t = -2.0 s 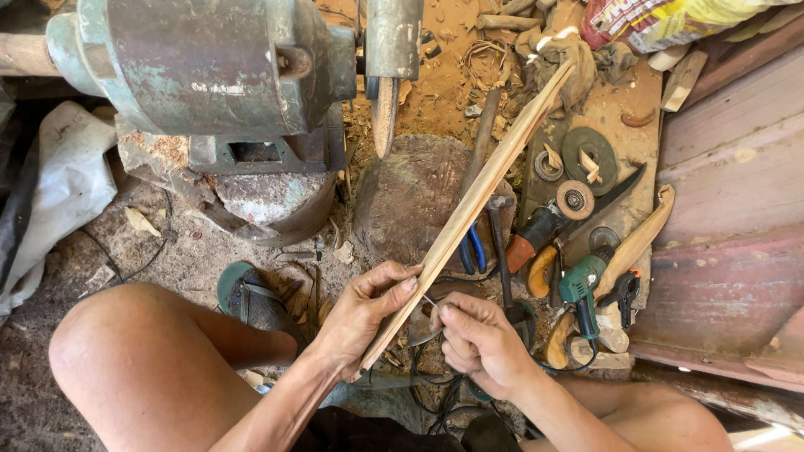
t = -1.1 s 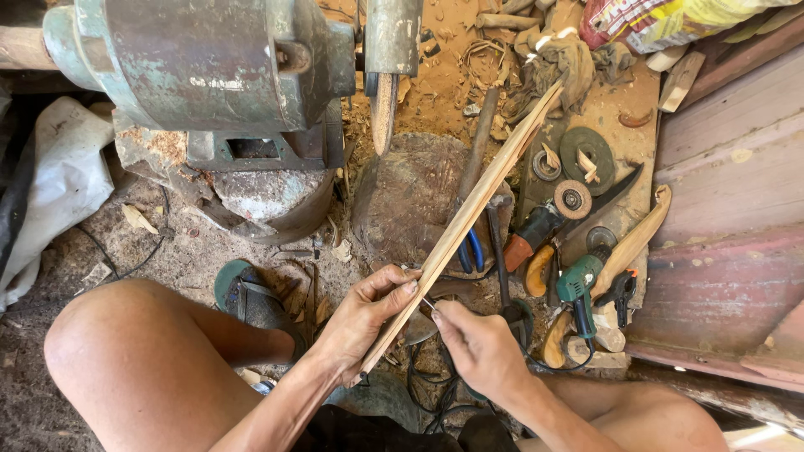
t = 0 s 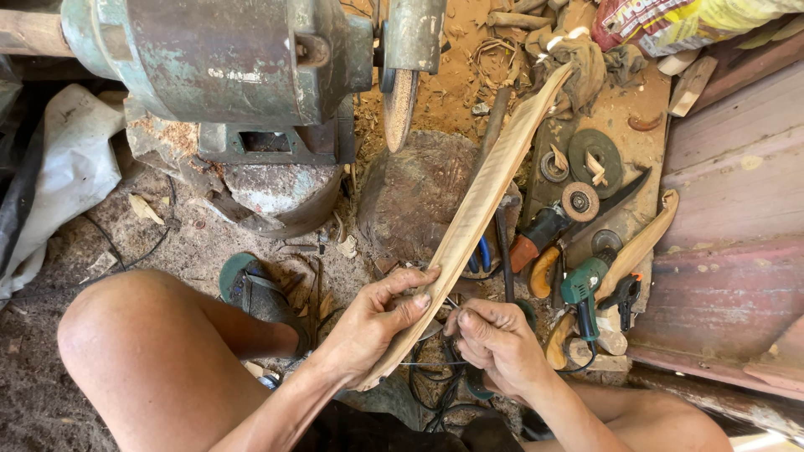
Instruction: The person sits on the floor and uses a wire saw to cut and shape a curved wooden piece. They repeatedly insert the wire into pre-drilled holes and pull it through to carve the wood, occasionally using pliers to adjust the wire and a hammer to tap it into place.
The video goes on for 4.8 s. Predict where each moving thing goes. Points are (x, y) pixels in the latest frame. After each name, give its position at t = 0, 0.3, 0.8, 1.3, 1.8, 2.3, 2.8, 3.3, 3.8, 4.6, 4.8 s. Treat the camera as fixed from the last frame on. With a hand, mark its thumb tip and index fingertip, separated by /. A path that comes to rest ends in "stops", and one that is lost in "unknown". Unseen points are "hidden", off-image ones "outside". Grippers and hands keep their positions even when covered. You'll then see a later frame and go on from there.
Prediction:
long curved wooden piece: (469, 227) (463, 232) (461, 221) (414, 236) (410, 243) (423, 244) (421, 256) (413, 259) (413, 261) (397, 262) (396, 264)
thin bent metal wire: (450, 363) (452, 306) (445, 320) (470, 281) (443, 262) (473, 273) (492, 260) (486, 271) (486, 275) (418, 244) (417, 247)
blue-handled pliers: (480, 254) (480, 254) (480, 254) (480, 254) (480, 254) (477, 231) (484, 314) (456, 304) (452, 306) (454, 312) (478, 255)
left hand: (427, 300)/(443, 280) (425, 301)/(440, 283) (440, 281)/(432, 260) (416, 255)/(428, 278) (410, 249)/(397, 232) (420, 248)/(437, 249) (411, 239)/(444, 257) (405, 245)/(439, 265) (409, 251)/(437, 270) (409, 272)/(412, 284) (401, 267)/(406, 278)
right hand: (470, 318)/(454, 334) (458, 321)/(452, 312) (456, 330)/(461, 316) (518, 310)/(519, 313) (499, 329)/(500, 329) (466, 258)/(490, 232) (481, 339)/(490, 319) (463, 334)/(473, 312) (465, 340)/(464, 313) (447, 329)/(456, 327) (464, 280)/(477, 278)

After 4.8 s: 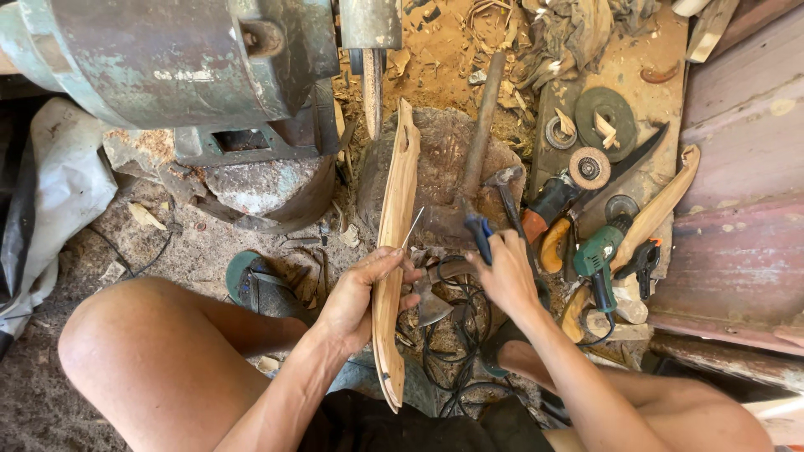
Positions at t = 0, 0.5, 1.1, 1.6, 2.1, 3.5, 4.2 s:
long curved wooden piece: (391, 251) (389, 245) (440, 201) (450, 201) (449, 212) (467, 229) (478, 227)
thin bent metal wire: (411, 231) (420, 236) (452, 251) (439, 265) (549, 243) (556, 232) (454, 284)
blue-handled pliers: (479, 232) (469, 219) (457, 241) stops
left hand: (396, 253)/(403, 264) (411, 266)/(414, 271) (396, 273)/(398, 226) (405, 270)/(422, 231) (411, 272)/(426, 237) (428, 287)/(442, 261) (429, 287)/(447, 268)
right hand: (468, 258)/(482, 256) (456, 241)/(475, 210) (463, 273)/(452, 264) (451, 285)/(445, 273) (450, 288)/(449, 274) (459, 298)/(468, 298) (464, 301)/(461, 301)

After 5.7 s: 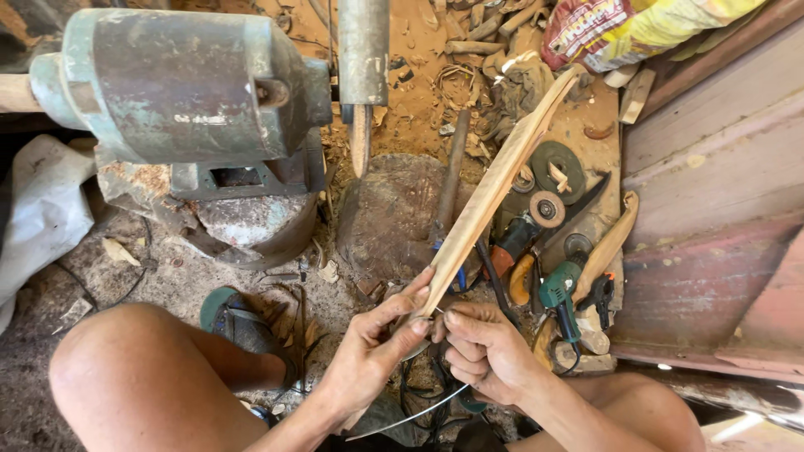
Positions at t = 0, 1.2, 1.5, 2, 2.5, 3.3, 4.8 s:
long curved wooden piece: (455, 251) (461, 253) (462, 255) (407, 275) (408, 260) (402, 280) (405, 285)
thin bent metal wire: (433, 408) (431, 376) (430, 369) (428, 346) (439, 349) (455, 304) (468, 323)
blue-handled pliers: (452, 267) (452, 267) (452, 267) (452, 267) (447, 249) (483, 351) (437, 343)
left hand: (423, 327)/(438, 311) (431, 338)/(438, 326) (422, 327)/(438, 325) (436, 288)/(392, 241) (422, 275)/(424, 257) (402, 245)/(411, 246) (408, 251)/(409, 243)
right hand: (456, 314)/(448, 337) (459, 330)/(444, 337) (466, 329)/(448, 341) (445, 319)/(430, 332) (452, 280)/(462, 248) (474, 368)/(471, 349) (446, 384)/(449, 356)

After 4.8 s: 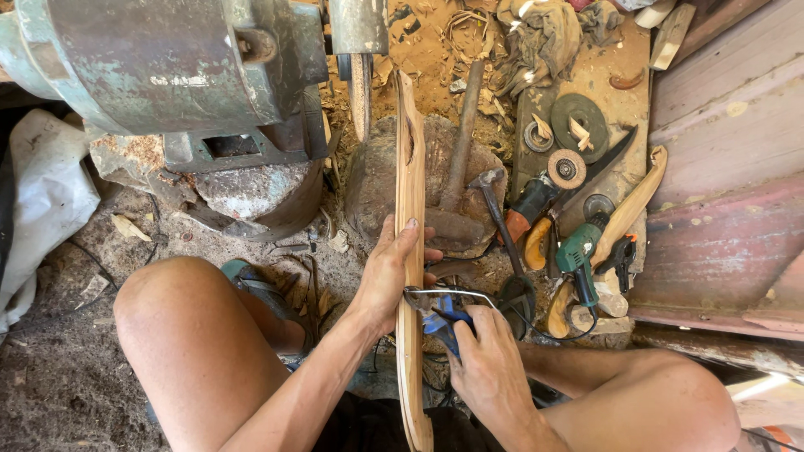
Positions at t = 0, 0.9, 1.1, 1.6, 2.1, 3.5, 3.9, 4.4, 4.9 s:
long curved wooden piece: (410, 257) (405, 279) (392, 276) (396, 269) (412, 284) (410, 247) (412, 249) (430, 230) (432, 218)
thin bent metal wire: (477, 295) (509, 229) (469, 195) (395, 196) (429, 253) (384, 340) (382, 341) (399, 343) (398, 382)
blue-handled pliers: (442, 318) (443, 306) (453, 267) (450, 228) (426, 241) stops
left hand: (411, 222)/(413, 213) (423, 249)/(423, 254) (401, 235)/(403, 238) (388, 243)/(395, 249) (422, 264)/(430, 254) (398, 237)/(417, 209) (407, 245)/(425, 210) (428, 254)/(432, 213) (434, 256)/(433, 211)
right hand: (455, 356)/(458, 329) (434, 321)/(444, 323) (439, 285)/(446, 297) (438, 254)/(459, 233) (463, 257)/(432, 241) (398, 352)/(394, 346) (393, 354)/(390, 348) (407, 352)/(401, 364) (412, 354)/(417, 366)

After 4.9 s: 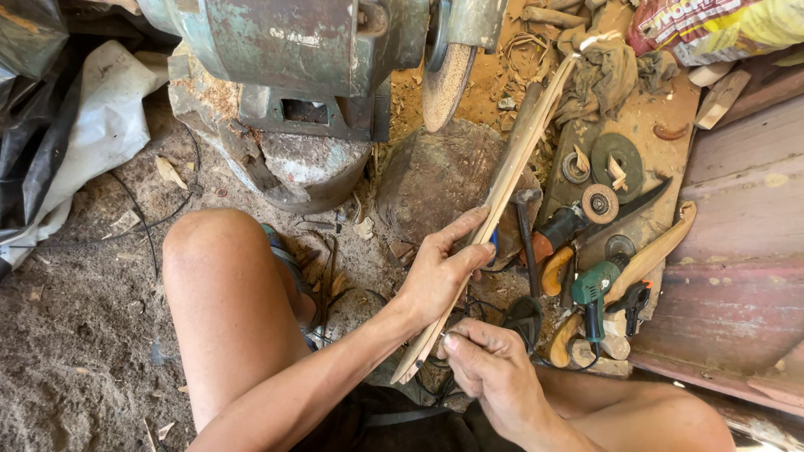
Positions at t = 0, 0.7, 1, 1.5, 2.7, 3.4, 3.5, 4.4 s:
long curved wooden piece: (492, 217) (481, 238) (476, 256) (475, 244) (467, 242) (474, 243) (473, 243) (465, 245)
thin bent metal wire: (431, 368) (421, 422) (432, 425) (449, 430) hidden hidden hidden hidden
left hand: (490, 253)/(492, 212) (492, 256)/(483, 216) (491, 266)/(482, 228) (488, 260)/(478, 225) (495, 257)/(475, 224) (498, 264)/(481, 230) (498, 265)/(480, 230) (489, 258)/(474, 224)
right hand: (448, 344)/(449, 357) (465, 345)/(455, 359) (456, 361)/(456, 354) (468, 346)/(459, 363) (466, 348)/(458, 360) (462, 353)/(462, 362) (464, 354)/(455, 361) (464, 348)/(476, 367)

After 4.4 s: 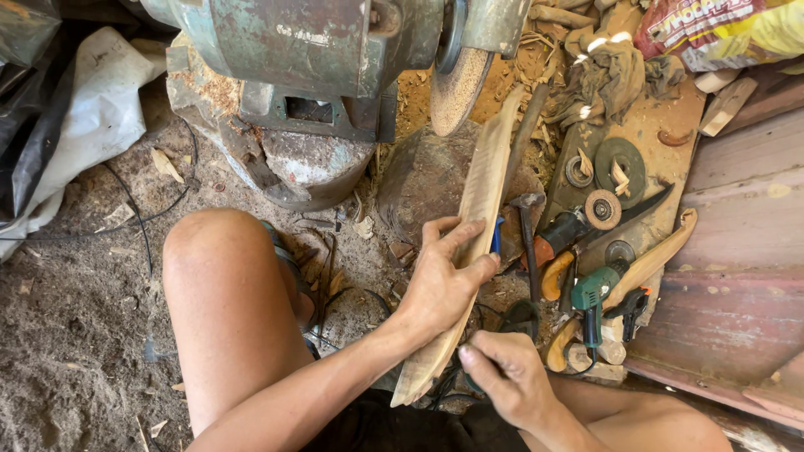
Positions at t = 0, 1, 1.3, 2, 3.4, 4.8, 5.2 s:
long curved wooden piece: (471, 247) (438, 240) (433, 242) (431, 247) (445, 249) (415, 245) (418, 247)
thin bent metal wire: hidden (500, 328) (501, 314) (498, 301) (516, 308) (429, 217) (433, 240)
blue-handled pliers: (496, 236) (496, 236) (514, 224) (497, 371) (512, 350) (562, 212) hidden
left hand: (496, 261)/(480, 226) (449, 220)/(447, 201) (437, 219)/(434, 200) (431, 229)/(447, 217) (470, 277)/(475, 269) (414, 255)/(421, 268) (415, 262)/(419, 238)
right hand: (467, 351)/(478, 371) (486, 233)/(509, 211) (470, 239)/(487, 216) (464, 383)/(480, 357) (449, 361)/(470, 348) (477, 239)/(497, 209) (476, 235)/(456, 221)

